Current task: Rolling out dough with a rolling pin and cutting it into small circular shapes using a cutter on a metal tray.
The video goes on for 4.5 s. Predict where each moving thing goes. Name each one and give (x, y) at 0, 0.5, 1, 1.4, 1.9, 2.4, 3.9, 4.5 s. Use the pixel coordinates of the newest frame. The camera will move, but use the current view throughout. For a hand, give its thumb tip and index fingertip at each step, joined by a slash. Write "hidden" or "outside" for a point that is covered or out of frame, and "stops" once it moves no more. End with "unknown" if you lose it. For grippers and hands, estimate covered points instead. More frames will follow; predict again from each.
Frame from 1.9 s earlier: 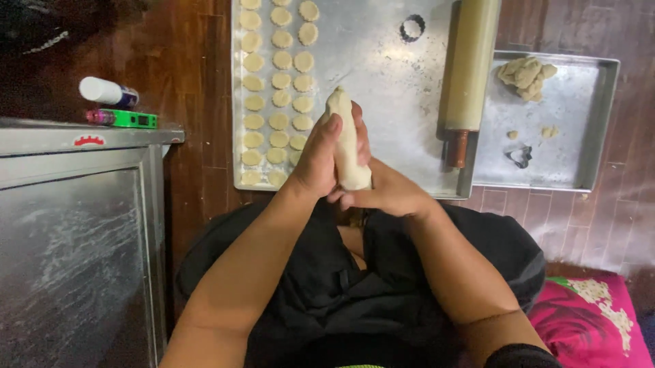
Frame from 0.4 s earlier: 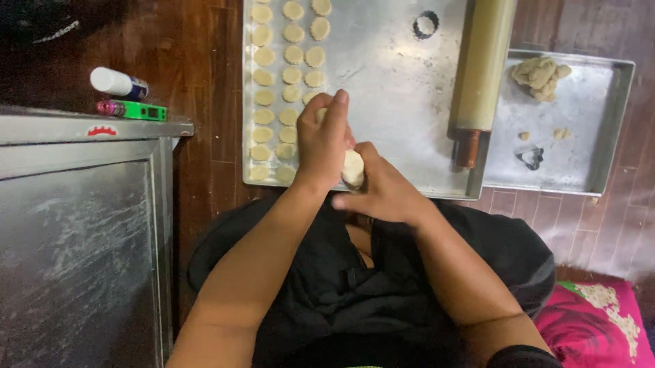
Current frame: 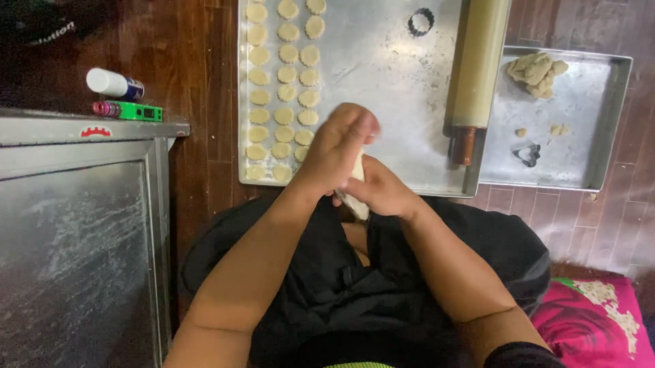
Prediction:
large smooth piece of dough: (355, 179) (344, 181) (344, 165) (351, 139) (344, 171) (338, 153) (334, 125) (344, 148)
left hand: (363, 117)/(375, 133) (343, 99)/(343, 121) (314, 93)/(322, 123) (335, 106)/(347, 105) (351, 106)/(338, 135) (322, 95)/(326, 114) (355, 113)/(329, 103) (343, 127)/(352, 103)
right hand: (338, 189)/(329, 179) (343, 205)/(339, 159) (334, 183)/(343, 158) (348, 158)/(360, 137) (346, 205)/(359, 121) (340, 164)/(347, 150) (320, 176)/(342, 138) (351, 193)/(345, 159)

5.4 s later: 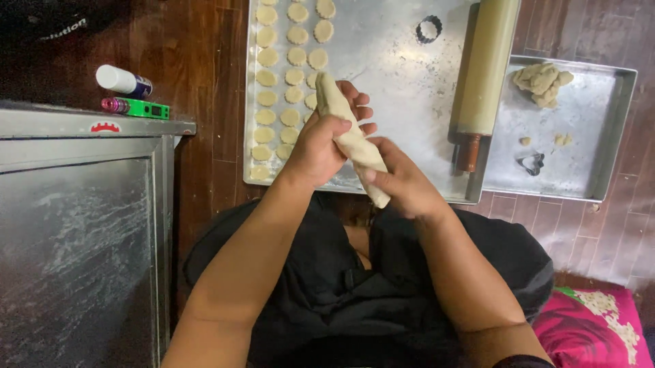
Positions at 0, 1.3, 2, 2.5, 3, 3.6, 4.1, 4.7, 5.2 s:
large smooth piece of dough: (353, 140) (338, 142) (342, 145) (342, 155) (336, 134) (337, 132) (321, 132) (378, 165) (377, 185)
left hand: (348, 122)/(354, 91) (328, 97)/(329, 112) (325, 101)/(342, 95) (319, 78)/(330, 118) (311, 92)/(318, 103) (322, 85)/(328, 88) (283, 83)/(318, 99) (348, 108)/(368, 131) (321, 116)/(342, 136)
right hand: (366, 172)/(357, 144) (346, 170)/(364, 135) (358, 174)/(352, 146) (338, 177)/(344, 155) (354, 165)/(370, 127) (354, 171)/(367, 146) (349, 173)/(359, 147) (438, 133)/(423, 115) (447, 122)/(424, 154)

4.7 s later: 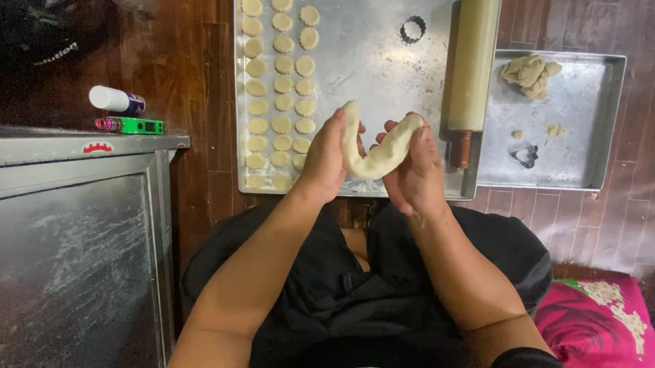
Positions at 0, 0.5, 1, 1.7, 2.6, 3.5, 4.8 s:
large smooth piece of dough: (370, 167) (371, 187) (380, 170) (383, 159) (362, 141) (390, 154) (372, 143)
left hand: (337, 112)/(359, 133) (311, 121)/(333, 140) (364, 135)/(373, 150) (352, 123)/(373, 154) (385, 144)/(368, 134) (392, 158)/(377, 106) (350, 129)/(366, 115)
right hand: (428, 132)/(413, 115) (435, 121)/(416, 154) (413, 137)/(389, 134) (431, 142)/(397, 118) (408, 133)/(390, 123) (400, 149)/(381, 143) (375, 140)/(379, 111)

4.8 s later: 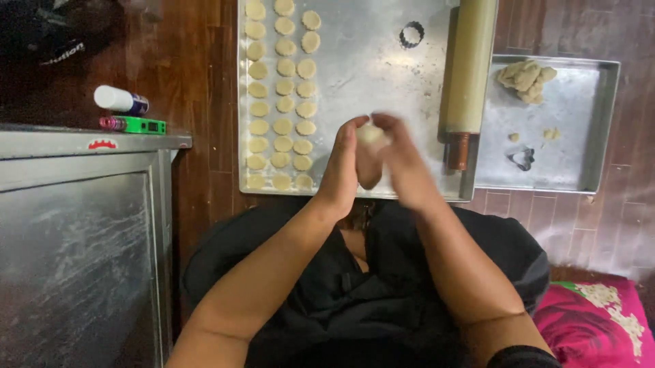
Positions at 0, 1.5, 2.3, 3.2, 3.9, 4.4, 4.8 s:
large smooth piece of dough: (370, 143) (366, 150) (343, 156) (372, 164) (365, 132) (358, 135) (368, 135)
left hand: (350, 128)/(365, 116) (349, 118)/(355, 134) (335, 102)/(321, 116) (368, 135)/(367, 147) (340, 131)/(329, 121) (346, 163)/(357, 139) (354, 128)/(355, 105)
right hand: (374, 140)/(378, 112) (387, 137)/(385, 132) (354, 178)/(360, 161) (389, 125)/(370, 127) (409, 127)/(417, 119) (371, 141)/(373, 143) (387, 136)/(385, 122)

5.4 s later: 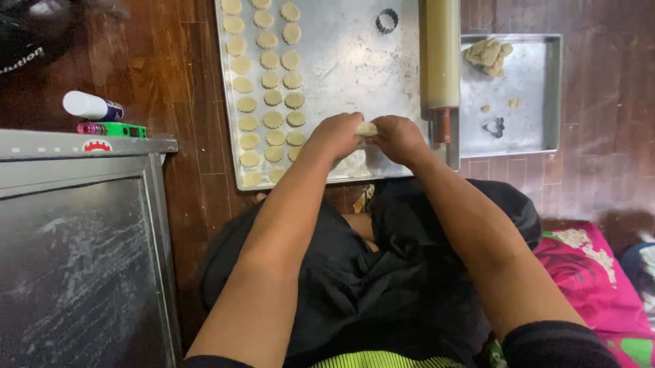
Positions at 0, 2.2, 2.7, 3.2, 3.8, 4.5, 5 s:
large smooth piece of dough: (365, 130) hidden hidden (361, 126) (361, 126) (354, 115) (359, 128)
round fluted metal cutter: (387, 20) (311, 89) (273, 152) stops
right hand: (374, 142)/(372, 128) (310, 106)/(303, 104) (329, 109)/(334, 87) (367, 155)/(369, 136) (373, 164)/(367, 154) (359, 149)/(360, 117) (374, 141)/(375, 123)

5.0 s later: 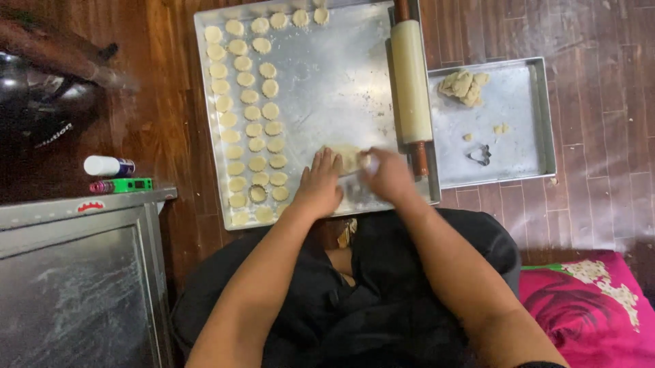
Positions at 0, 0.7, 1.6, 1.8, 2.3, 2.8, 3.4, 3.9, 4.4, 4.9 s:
large smooth piece of dough: (348, 159) (340, 156) (331, 162) (332, 162) (328, 160) (334, 163) (318, 164) (329, 162) (328, 163) hidden
cream rolling pin with wooden handles: (411, 82) (390, 71) (434, 71) (428, 71) (368, 79) (342, 106) (354, 90) (375, 84) (339, 111) (322, 163)
left hand: (337, 188)/(338, 157) (317, 177)/(307, 159) (316, 170)/(323, 154) (317, 170)/(323, 153) (304, 169)/(304, 136) (322, 176)/(326, 146) (251, 172)/(254, 164) (313, 174)/(316, 154) (256, 171)/(252, 175) (263, 167)/(264, 153)
right hand: (365, 171)/(366, 153) (389, 126)/(418, 87) (421, 112)/(435, 75) (417, 116)/(431, 76) (393, 144)/(401, 89) (373, 159)/(379, 112) (385, 147)/(388, 100) (398, 142)/(403, 96) (379, 158)/(377, 109) (373, 180)/(352, 146)

